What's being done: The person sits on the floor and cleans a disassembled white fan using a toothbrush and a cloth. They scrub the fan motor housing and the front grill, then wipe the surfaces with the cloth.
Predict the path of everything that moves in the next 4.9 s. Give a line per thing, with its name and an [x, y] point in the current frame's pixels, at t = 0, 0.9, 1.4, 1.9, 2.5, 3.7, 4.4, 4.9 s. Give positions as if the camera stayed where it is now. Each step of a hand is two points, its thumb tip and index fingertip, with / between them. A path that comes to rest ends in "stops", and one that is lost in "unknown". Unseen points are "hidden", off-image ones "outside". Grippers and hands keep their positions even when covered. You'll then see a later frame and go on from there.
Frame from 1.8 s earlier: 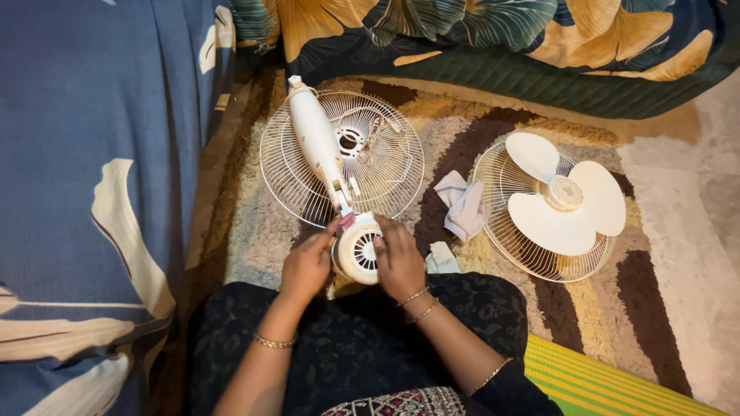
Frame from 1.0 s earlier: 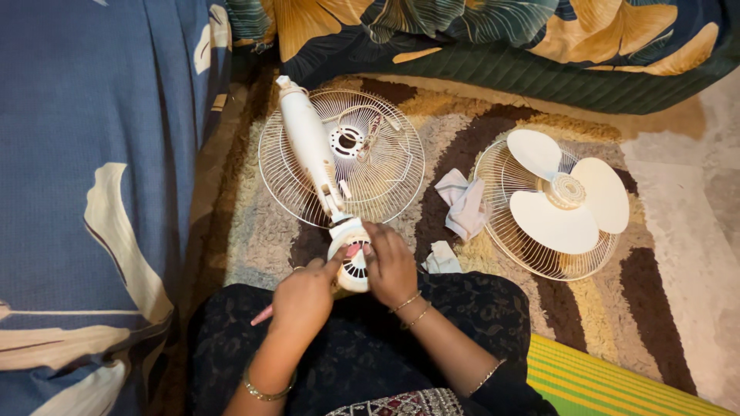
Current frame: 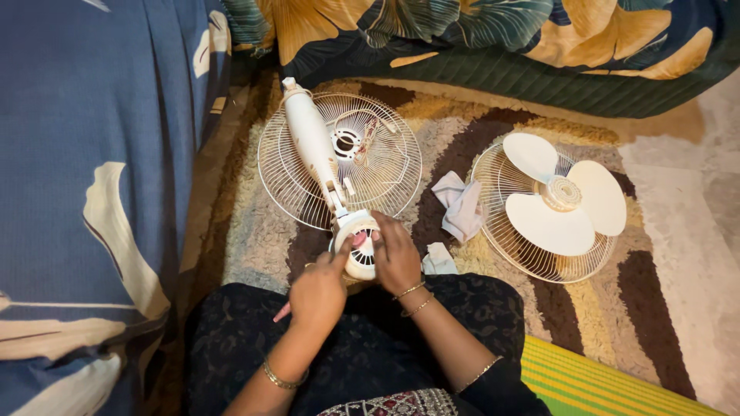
pink and purple toothbrush: [317, 280] [318, 286] [315, 286] [333, 306] [310, 290] [316, 290] [340, 269] [333, 265]
left hand: [336, 274]/[348, 239] [337, 280]/[347, 243] [336, 279]/[344, 243] [349, 300]/[367, 261] [327, 287]/[336, 248] [328, 289]/[342, 248] [347, 280]/[351, 253] [338, 276]/[340, 249]
right hand: [377, 233]/[375, 212] [374, 240]/[376, 216] [377, 241]/[379, 217] [375, 241]/[377, 216] [377, 240]/[379, 217] [373, 242]/[377, 217] [375, 250]/[385, 223] [329, 321]/[340, 306]

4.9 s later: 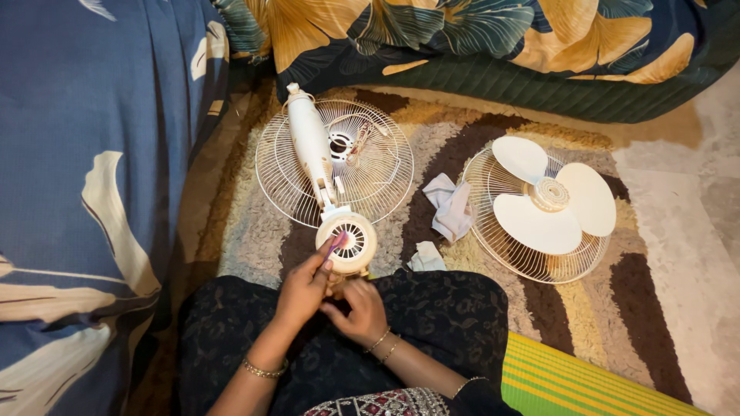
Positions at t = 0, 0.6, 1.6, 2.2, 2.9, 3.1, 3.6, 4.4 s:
white fan motor housing with stem: [324, 192] [328, 193] [323, 190] [327, 192] [334, 190] [332, 194] [329, 193] [338, 179]
pink and purple toothbrush: [327, 254] [335, 261] [378, 252] [383, 252] [377, 249] [393, 199] [379, 217] [387, 211]
left hand: [332, 264]/[334, 239] [340, 266]/[341, 237] [349, 267]/[338, 239] [356, 260]/[312, 216] [362, 255]/[326, 209] [358, 259]/[321, 208] [354, 257]/[319, 201] [373, 235]/[337, 184]
right hand: [324, 308]/[335, 294] [321, 311]/[317, 305] [398, 264]/[388, 279] [402, 262]/[398, 272] [392, 256]/[390, 267] [405, 213]/[397, 230] [388, 221]/[382, 239] [392, 214]/[390, 238]

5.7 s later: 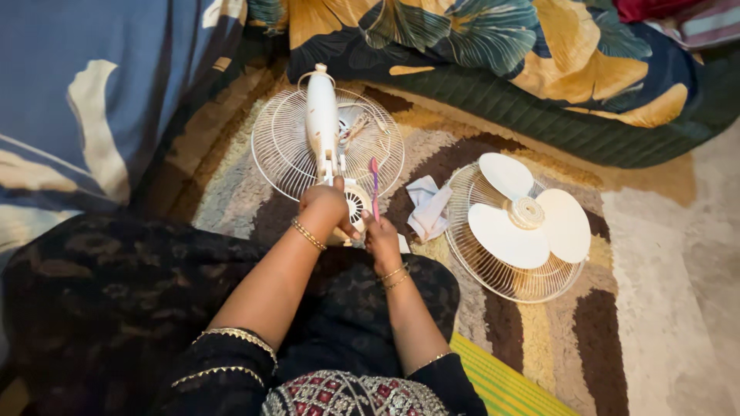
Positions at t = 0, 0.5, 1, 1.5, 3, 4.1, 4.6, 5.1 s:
white fan motor housing with stem: [328, 164] [314, 163] [310, 161] [311, 155] [310, 150] [310, 148] [309, 155] [308, 155]
pink and purple toothbrush: [376, 201] [364, 201] [372, 216] [370, 172] [365, 212] [399, 209] [361, 204] [359, 206]
left hand: [356, 239]/[331, 177] [342, 242]/[317, 172] [329, 242]/[305, 176] [334, 239]/[314, 172] [333, 237]/[319, 172] [326, 243]/[314, 176] [312, 194]/[310, 189] [313, 194]/[312, 189]
right hand: [366, 212]/[369, 228] [355, 215]/[356, 229] [377, 233]/[373, 230] [390, 190]/[375, 180] [376, 213]/[371, 209] [413, 213]/[406, 211] [376, 207]/[366, 203] [372, 207]/[363, 203]

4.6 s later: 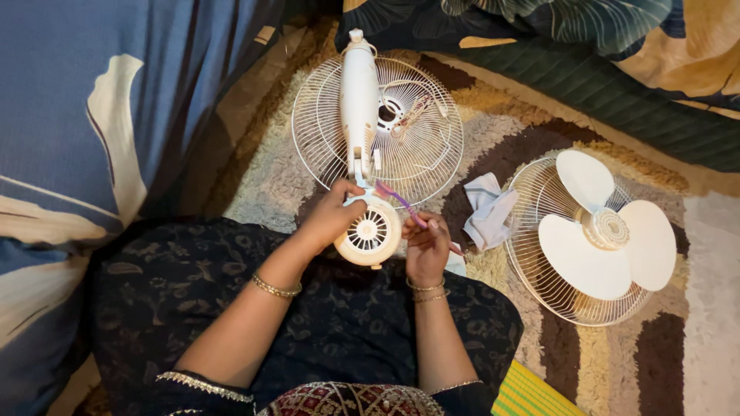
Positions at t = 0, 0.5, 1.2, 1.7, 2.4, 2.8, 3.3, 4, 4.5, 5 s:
pink and purple toothbrush: [416, 216] [413, 218] [418, 221] [424, 231] [423, 225] [428, 226] [446, 228] [438, 229] [417, 235] [435, 236]
left hand: [362, 207]/[359, 197] [364, 208]/[362, 198] [363, 205]/[363, 194] [364, 209]/[369, 193] [373, 208]/[375, 194] [372, 209]/[374, 192] [372, 209]/[373, 194] [363, 209]/[366, 197] [375, 256]/[375, 195] [372, 264]/[382, 195]
right hand: [434, 223]/[422, 216] [428, 221]/[418, 215] [434, 224]/[424, 218] [435, 234]/[431, 228] [439, 228]/[428, 224] [446, 224]/[436, 224] [462, 225]/[453, 225] [455, 230]/[448, 228] [430, 236]/[424, 233] [446, 240]/[436, 237]

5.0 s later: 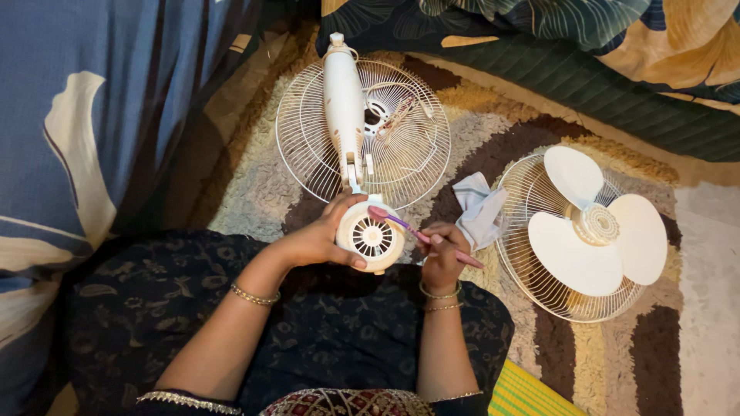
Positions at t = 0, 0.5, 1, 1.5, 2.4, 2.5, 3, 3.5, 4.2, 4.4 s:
pink and purple toothbrush: [423, 237] [415, 244] [416, 249] [412, 249] [424, 236] [415, 236] [407, 241] [405, 242] [415, 251] [409, 252]
right hand: [435, 240]/[425, 237] [430, 243]/[423, 241] [428, 247]/[418, 246] [425, 247]/[420, 245] [438, 237]/[431, 233] [429, 237]/[424, 234] [418, 237]/[413, 241] [410, 243]/[406, 239] [418, 248]/[412, 246] [414, 250]/[409, 249]

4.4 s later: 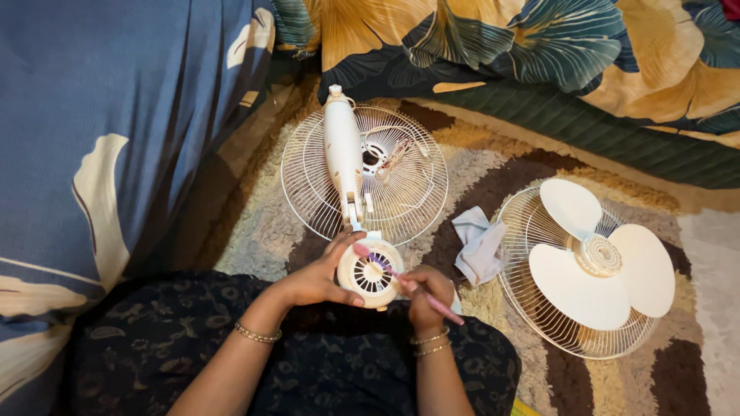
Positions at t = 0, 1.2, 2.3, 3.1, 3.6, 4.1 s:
white fan motor housing with stem: [351, 203] [351, 207] [336, 208] [315, 218] [382, 206] [388, 207]
pink and purple toothbrush: [407, 284] [400, 290] [413, 267] [385, 264] [429, 242] [439, 249]
left hand: [359, 307]/[362, 234] [359, 307]/[362, 234] [338, 266]/[340, 230] [316, 274]/[276, 239] [392, 305]/[386, 245] [400, 306]/[411, 265]
right hand: [412, 283]/[407, 281] [403, 291]/[399, 288] [404, 266]/[409, 253] [366, 271]/[381, 244] [400, 244]/[399, 241] [419, 264]/[418, 246]

